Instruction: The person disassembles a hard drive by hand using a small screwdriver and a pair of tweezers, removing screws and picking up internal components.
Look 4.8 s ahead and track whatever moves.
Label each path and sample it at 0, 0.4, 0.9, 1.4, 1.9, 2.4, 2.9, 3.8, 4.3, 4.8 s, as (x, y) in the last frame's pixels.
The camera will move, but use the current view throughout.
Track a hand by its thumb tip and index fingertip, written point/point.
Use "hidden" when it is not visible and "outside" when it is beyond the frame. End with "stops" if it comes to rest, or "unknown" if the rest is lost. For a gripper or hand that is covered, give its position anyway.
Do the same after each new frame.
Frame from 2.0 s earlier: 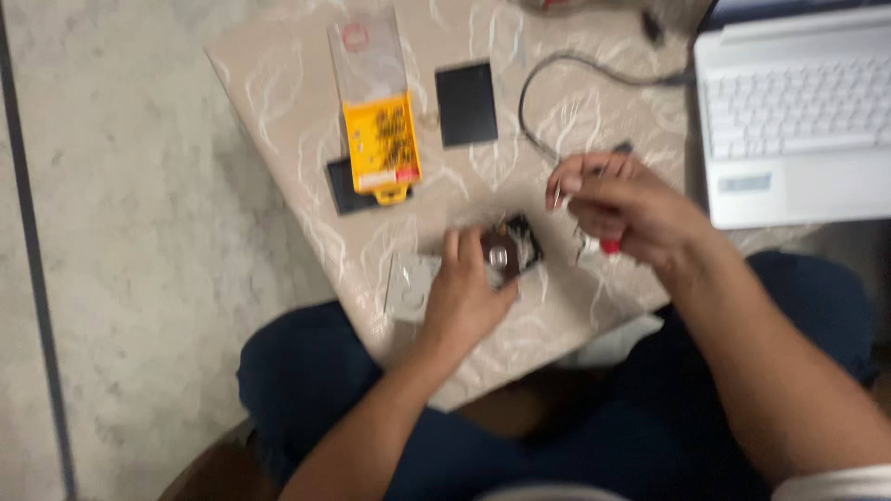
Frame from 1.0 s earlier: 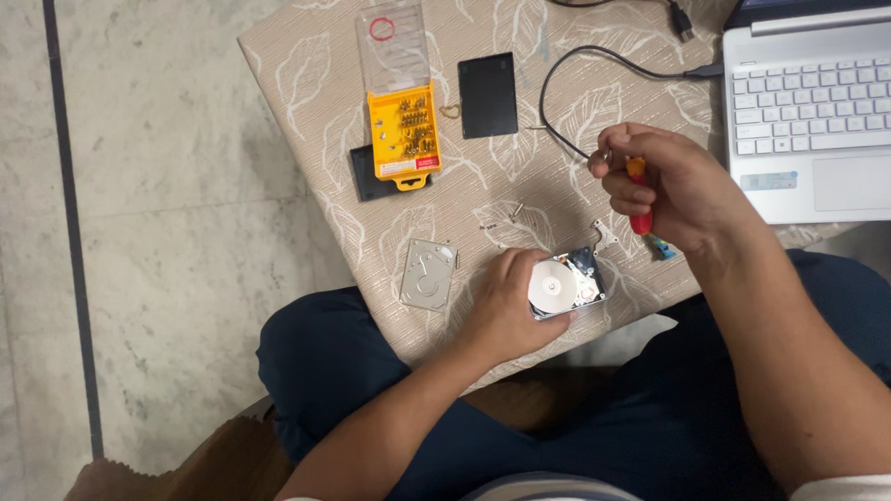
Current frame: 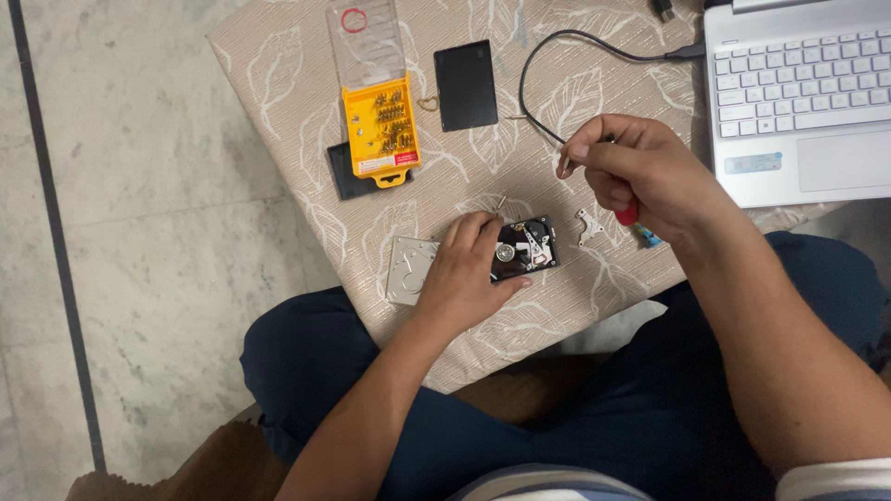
red and orange screwdriver: (626, 209) (611, 199) (595, 190) (583, 183) (585, 175) (591, 183) (598, 191) stops
tiny white drive component: hidden (463, 221) hidden hidden hidden (493, 229) (498, 241) hidden hidden hidden
left hand: (524, 286)/(499, 223) (458, 230)/(461, 218) (463, 232)/(466, 220) (469, 233)/(470, 225) (470, 233)/(472, 223) (489, 234)/(488, 227) (489, 244)/(498, 233) (446, 203)/(442, 184) (508, 302)/(478, 227) (492, 245)/(470, 210)
right hand: (578, 149)/(572, 157) (570, 205)/(576, 196) (568, 201)/(579, 196) (581, 194)/(590, 172) (565, 179)/(573, 166) (503, 231)/(494, 214) (509, 249)/(498, 232) (581, 166)/(583, 154) (506, 220)/(501, 211) (499, 224)/(499, 214)

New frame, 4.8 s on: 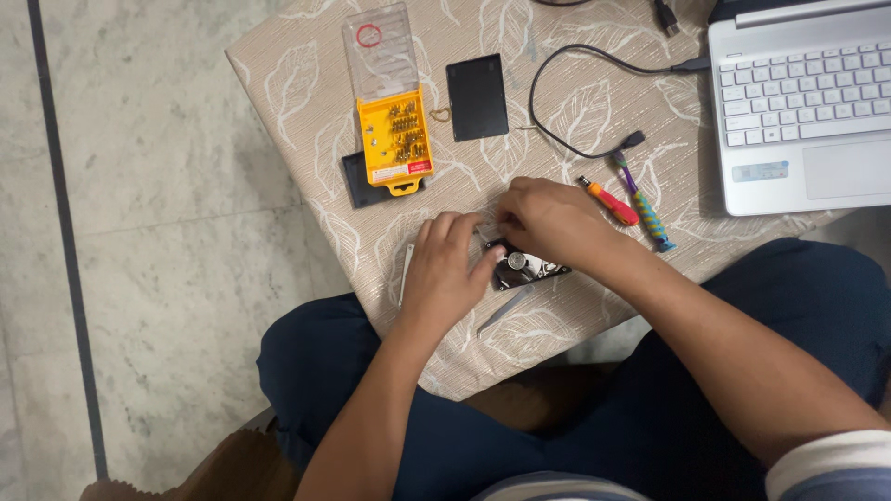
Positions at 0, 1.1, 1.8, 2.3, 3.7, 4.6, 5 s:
left hand: (501, 251)/(480, 216) (505, 262)/(495, 250) (503, 272)/(503, 264) (427, 196)/(434, 192) (491, 223)/(489, 216) (510, 244)/(505, 232) (505, 245)/(498, 231)
right hand: (508, 230)/(508, 221) (532, 255)/(519, 246) (527, 274)/(514, 248) (585, 178)/(582, 167) (528, 229)/(527, 225) (525, 240)/(516, 239) (528, 241)/(516, 229)

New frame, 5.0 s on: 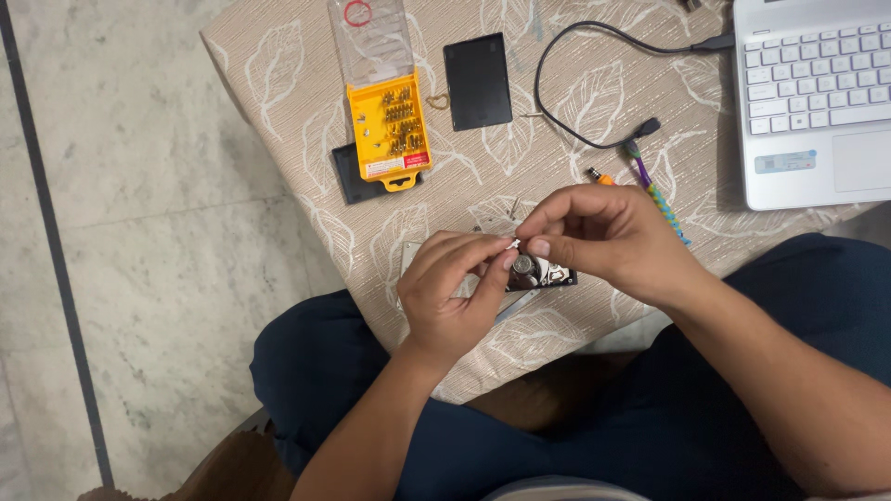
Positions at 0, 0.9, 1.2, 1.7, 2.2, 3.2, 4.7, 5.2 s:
tiny white drive component: (514, 245) (522, 251) (522, 256) (523, 256) (525, 252) (532, 244) (600, 265) (599, 252)
left hand: (512, 253)/(505, 239) (519, 260)/(509, 249) (516, 262)/(507, 251) (525, 267)/(520, 243) (522, 262)/(518, 240) (537, 256)/(524, 239) (513, 346)/(485, 228) (549, 346)/(492, 185)
right hand: (537, 246)/(524, 233) (538, 248)/(526, 245) (536, 252)/(527, 253) (539, 244)/(524, 254) (542, 246)/(530, 242) (549, 251)/(544, 239) (621, 272)/(606, 274) (616, 250)/(599, 255)

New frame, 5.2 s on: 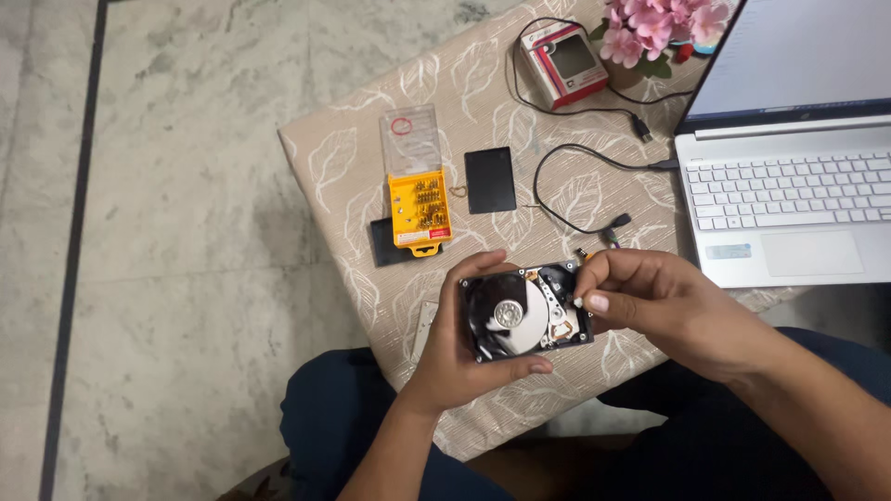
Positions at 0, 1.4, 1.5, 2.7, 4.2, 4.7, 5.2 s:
open hard drive: (526, 312) (515, 303) (516, 303) (524, 315) (520, 351) (533, 384) (542, 394)
tiny white drive component: (578, 302) (544, 343) (543, 342) (545, 348) hidden hidden hidden
left hand: (548, 375)/(501, 255) (533, 360)/(511, 272) (530, 358)/(510, 273) (539, 368)/(519, 280) (546, 407)/(521, 303) (543, 417)/(524, 330) (525, 402)/(534, 344)
right hand: (590, 299)/(578, 305) (561, 354)/(555, 341) (558, 355)/(553, 342) (562, 363)/(554, 344) (632, 441)/(632, 438) (679, 452)/(653, 442) (679, 448)/(661, 436)

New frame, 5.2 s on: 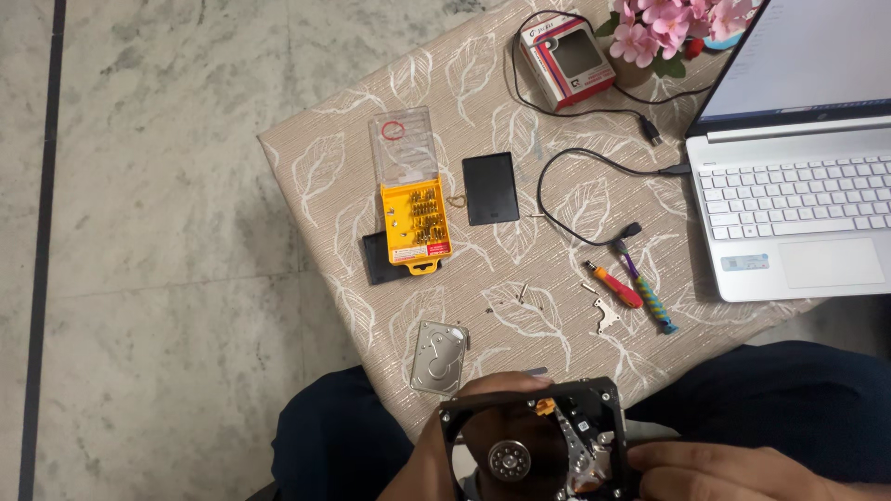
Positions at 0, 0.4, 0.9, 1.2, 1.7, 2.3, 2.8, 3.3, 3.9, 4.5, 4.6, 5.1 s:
open hard drive: (533, 448) (534, 448) (536, 448) (540, 451) (554, 457) (546, 435) (541, 432) (539, 428) (535, 432) (536, 435) stops
tiny white drive component: hidden hidden hidden hidden hidden hidden hidden hidden (602, 499) (564, 497) stops
left hand: (516, 466)/(523, 388) (519, 470)/(523, 385) (524, 486)/(525, 387) (532, 480)/(532, 389) outside/(558, 397) outside/(543, 375) (559, 486)/(543, 367) (553, 489)/(545, 367) (552, 486)/(540, 370) (550, 497)/(543, 376) (554, 498)/(541, 374) outside/(544, 375)
right hand: (679, 498)/(659, 483) (669, 488)/(648, 477) (669, 485)/(643, 473) (686, 486)/(654, 475) outside/(602, 491) (602, 489)/(604, 463) (605, 497)/(621, 483) outside/(626, 493) outside/(620, 488) outside/(591, 480) stops

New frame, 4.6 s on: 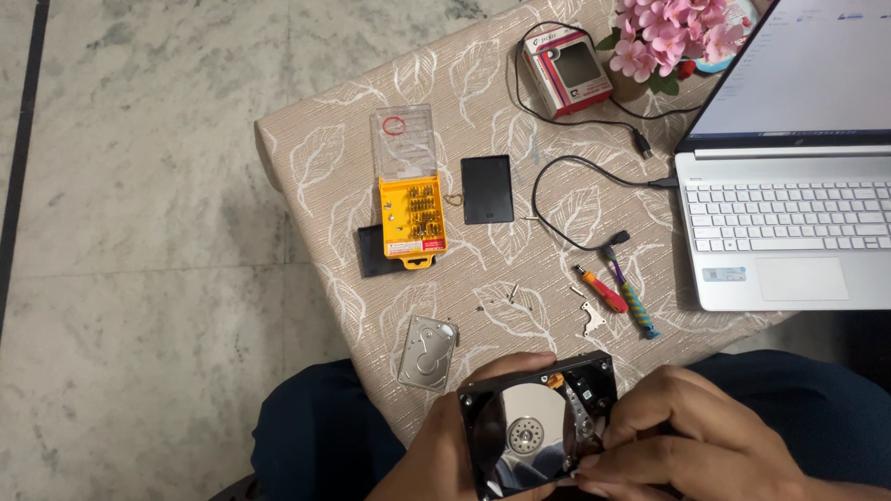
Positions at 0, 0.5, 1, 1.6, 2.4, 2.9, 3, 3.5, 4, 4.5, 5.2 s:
tiny white drive component: (567, 482) (568, 482) (577, 469) (610, 474) (614, 469) hidden hidden hidden hidden hidden (615, 471)
left hand: (554, 484)/(542, 365) (557, 487)/(545, 366) (555, 482)/(544, 367) (553, 475)/(542, 360) (556, 469)/(541, 357) stops
right hand: (586, 486)/(593, 464) (585, 492)/(593, 466) (582, 473)/(594, 453) (621, 488)/(635, 469) (626, 485)/(615, 465) (631, 472)/(606, 454) (631, 469)/(603, 454) (631, 467)/(614, 443) (620, 484)/(594, 452) (619, 485)/(610, 461) (629, 488)/(639, 472)

